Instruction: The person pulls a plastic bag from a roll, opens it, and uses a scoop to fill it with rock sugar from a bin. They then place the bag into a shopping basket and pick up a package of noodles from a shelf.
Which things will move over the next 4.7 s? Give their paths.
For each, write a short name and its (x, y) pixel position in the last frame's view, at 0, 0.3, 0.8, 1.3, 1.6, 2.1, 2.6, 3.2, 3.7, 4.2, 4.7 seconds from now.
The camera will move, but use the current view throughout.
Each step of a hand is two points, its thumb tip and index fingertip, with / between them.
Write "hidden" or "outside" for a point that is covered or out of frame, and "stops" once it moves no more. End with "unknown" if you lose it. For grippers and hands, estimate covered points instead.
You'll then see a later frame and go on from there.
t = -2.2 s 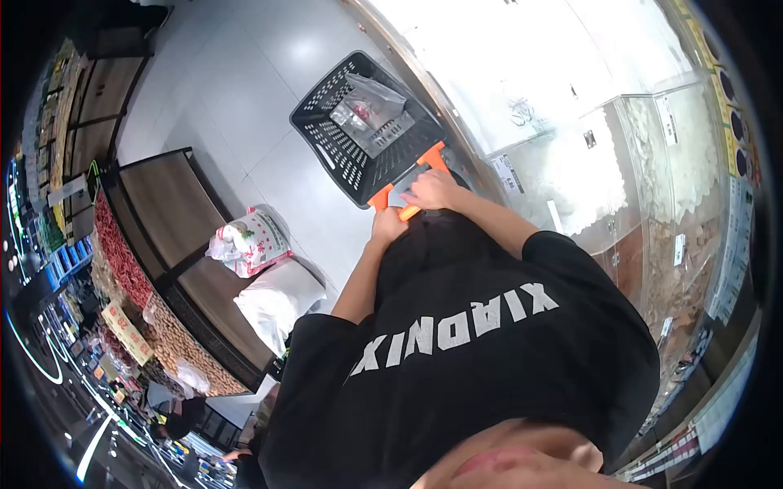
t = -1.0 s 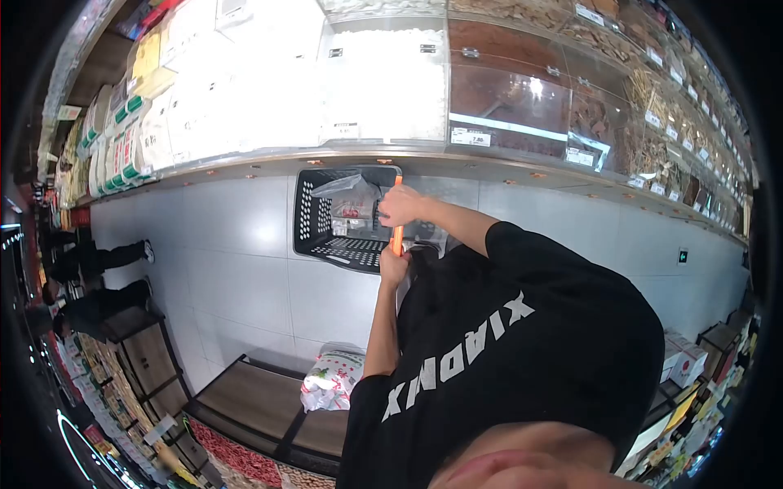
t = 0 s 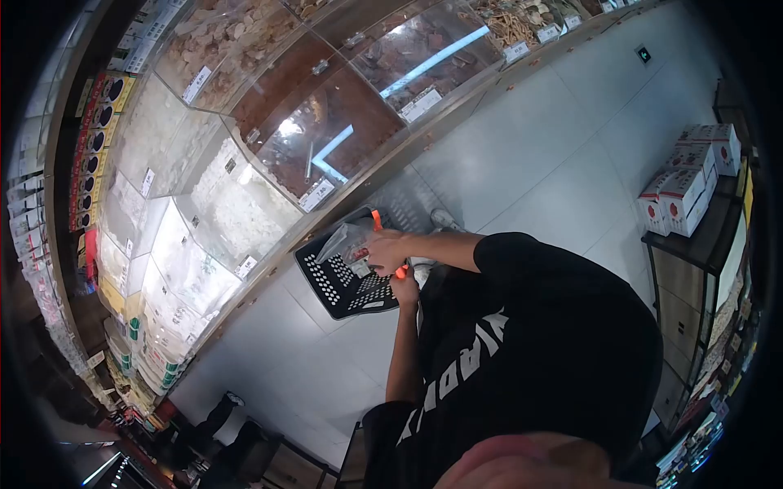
black wheeled shopping basket with orange handle: (349, 264) (360, 283) (383, 313) (400, 305) (412, 302) (446, 272) (495, 234) (554, 195) (583, 154) (605, 134) (622, 112)
clear plastic bag: (343, 241) (357, 263) (386, 297) (420, 299) (432, 303) (471, 277) (519, 243) (570, 209) (595, 167) (615, 142) (632, 121)
left hand: (410, 267)/(411, 274) (432, 276)/(429, 281) (440, 363)/(436, 354) (395, 364)/(393, 356) (378, 332)/(375, 324) (379, 302)/(379, 291) (411, 259)/(412, 250) (491, 221)/(491, 209) (541, 190)/(537, 186) (575, 166)/(570, 162) (596, 141)/(593, 138)
right hand: (380, 271)/(384, 261) (401, 278)/(408, 269) (428, 357)/(444, 349) (410, 365)/(413, 358) (391, 351)/(398, 343) (396, 324)/(399, 317) (424, 288)/(426, 285) (503, 245)/(503, 241) (553, 207)/(555, 209) (583, 183)/(584, 186) (607, 156)/(608, 159)

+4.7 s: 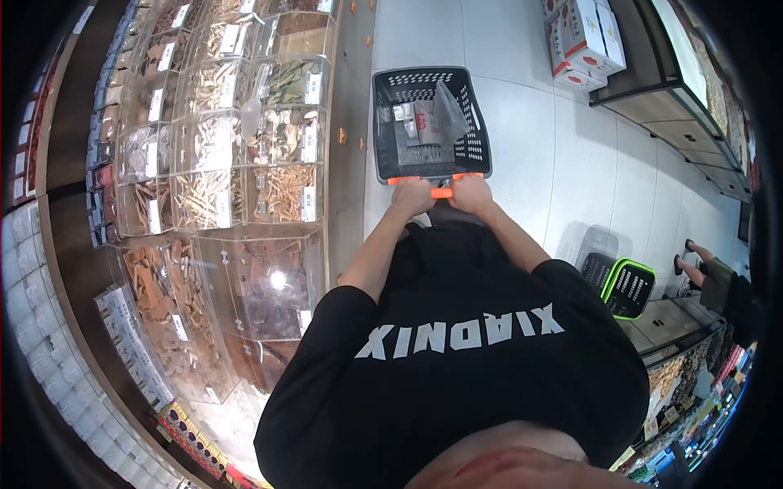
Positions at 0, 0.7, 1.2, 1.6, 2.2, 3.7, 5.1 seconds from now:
black wheeled shopping basket with orange handle: (429, 125) (417, 84) (411, 43) (413, 27) (410, 13) (411, 2) outside
clear plastic bag: (448, 116) (430, 57) (402, 14) outside outside outside outside
left hand: (430, 197)/(426, 195) (422, 132)/(416, 129) (404, 62)/(401, 63) (400, 31)/(397, 32) (393, 13)/(393, 15) outside outside
right hand: (452, 197)/(457, 193) (443, 124)/(448, 123) (426, 61)/(432, 61) (421, 32)/(427, 33) (414, 12)/(420, 13) outside (462, 2)/(468, 9)

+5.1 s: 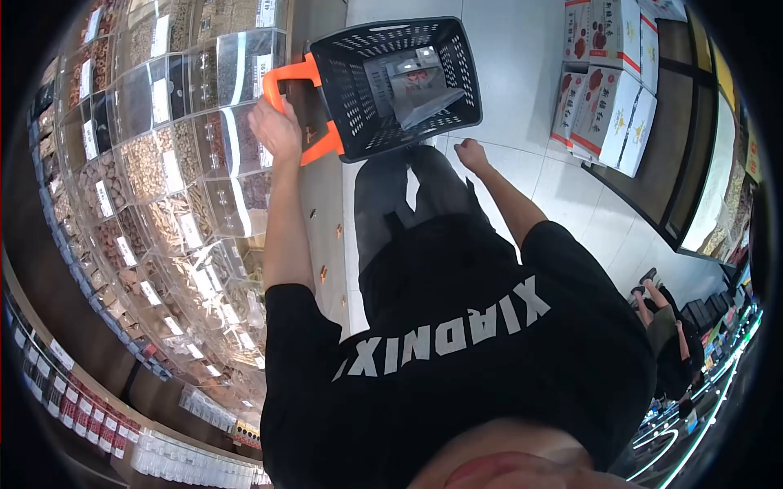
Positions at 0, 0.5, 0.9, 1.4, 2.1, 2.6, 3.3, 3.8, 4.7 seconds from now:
clear plastic bag: (422, 98) (403, 104) (411, 115) (412, 121) (408, 132) (342, 213) (315, 363) (307, 333) (269, 266)
left hand: (284, 99)/(270, 95) (281, 74)/(265, 65) (321, 88)/(312, 69) (392, 123)/(375, 124) (378, 146)/(375, 151) (278, 265)/(297, 275) (315, 372)/(325, 365) (303, 344)/(310, 324) (259, 288)/(270, 267)
right hand: (454, 146)/(460, 149) (438, 137)/(444, 138) (424, 141)/(431, 143) (433, 126)/(434, 139) (435, 141)/(434, 146) (416, 149)/(404, 130) (310, 350)/(310, 337) (286, 339)/(291, 337) (247, 259)/(259, 255)

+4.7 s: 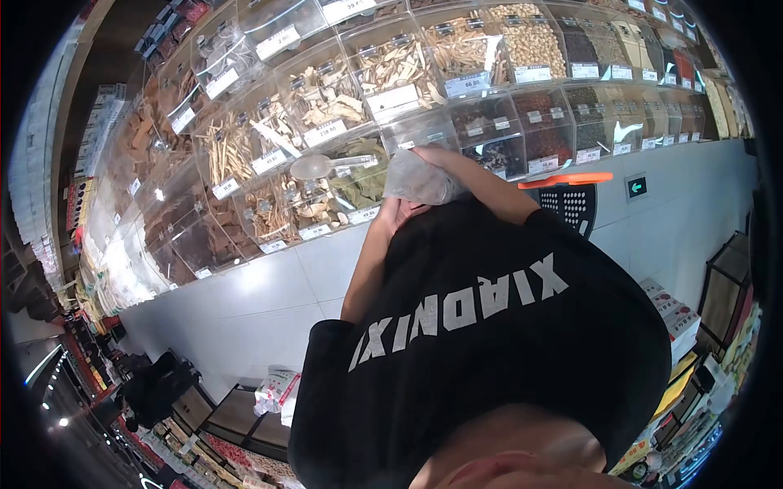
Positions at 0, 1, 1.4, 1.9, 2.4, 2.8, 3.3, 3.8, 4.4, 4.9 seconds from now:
clear plastic bag: (418, 178) (427, 171) (423, 159) (417, 138) (416, 127) (364, 143) (365, 160) (412, 175) (431, 158) (435, 164)
left hand: (398, 176)/(423, 182) (403, 178)/(399, 178) (376, 159)/(373, 164) (346, 145)/(347, 150) (288, 139)/(290, 140) (220, 243)/(216, 237) (435, 289)/(432, 280) (391, 198)/(381, 171) (376, 165)/(341, 157) (410, 167)/(393, 144)
right hand: (409, 146)/(409, 157) (464, 183)/(468, 182) (477, 142)/(483, 146) (491, 102)/(499, 108) (515, 73)/(513, 72) (547, 88)/(535, 78) (484, 165)/(462, 157) (467, 182)/(467, 187) (486, 137)/(508, 114) (445, 163)/(445, 132)

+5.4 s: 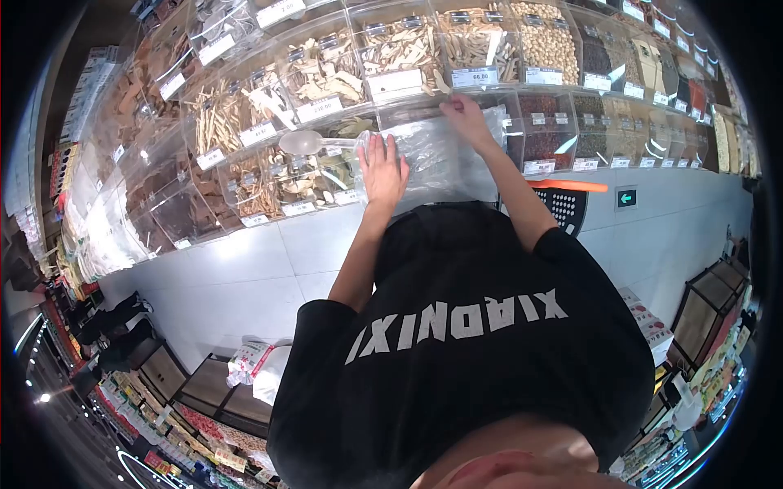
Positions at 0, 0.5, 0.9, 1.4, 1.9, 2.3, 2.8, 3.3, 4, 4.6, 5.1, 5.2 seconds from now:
black wheeled shopping basket with orange handle: (559, 209) (559, 209) (559, 209) (559, 209) (531, 234) (537, 242) (526, 261) (491, 307) (420, 327) (356, 331) (325, 326) (317, 321)
left hand: (403, 159)/(389, 136) (399, 165)/(386, 142) (375, 167)/(376, 149) (401, 202)/(400, 170) (415, 230)/(410, 229) (422, 279)/(416, 282) (415, 312)/(411, 313) (392, 355)/(393, 353) (383, 352)/(387, 343) (393, 373)/(390, 372) (382, 350)/(378, 348) (374, 347)/(371, 346)
right hand: (442, 106)/(448, 100) (449, 132)/(455, 118) (461, 198)/(460, 164) (434, 210)/(444, 181) (574, 174)/(566, 177) (570, 165)/(569, 172) (545, 187)/(542, 195) (470, 256)/(471, 261) (396, 355)/(400, 354) (402, 377)/(405, 367) (385, 341)/(384, 336) (376, 338)/(376, 332)

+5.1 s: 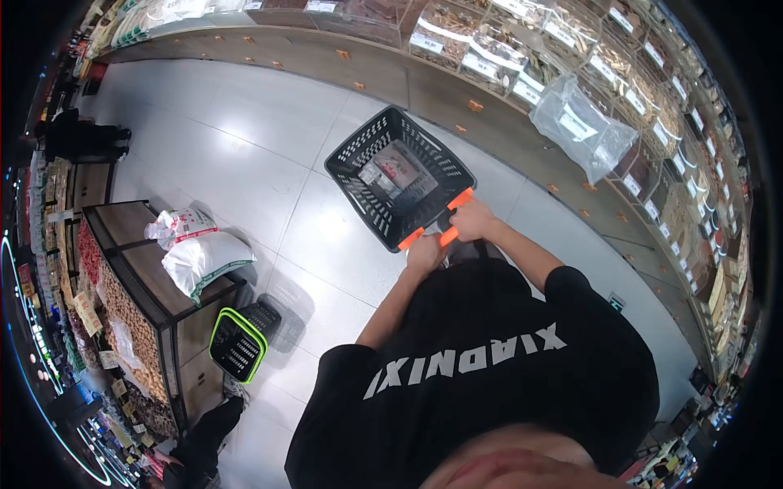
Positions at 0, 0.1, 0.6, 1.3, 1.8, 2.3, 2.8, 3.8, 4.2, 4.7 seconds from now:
black wheeled shopping basket with orange handle: (400, 177) (394, 166) (356, 116) (253, 82) (238, 73) (215, 61) (185, 67) (168, 53) (165, 51) (150, 52)
left hand: (446, 246)/(437, 244) (439, 238)/(431, 237) (394, 192)/(387, 191) (280, 110)/(277, 113) (274, 108)/(273, 112) (242, 92)/(240, 98) (216, 83)/(216, 87) (182, 75)/(182, 79) (174, 73)/(175, 76) (164, 66)/(165, 69)
right hand: (465, 233)/(465, 228) (457, 223)/(458, 218) (410, 171)/(410, 170) (287, 90)/(287, 88) (283, 90)/(287, 88) (251, 76)/(254, 74) (226, 70)/(229, 67) (185, 65)/(189, 64) (178, 62)/(180, 62) (168, 56)/(171, 54)

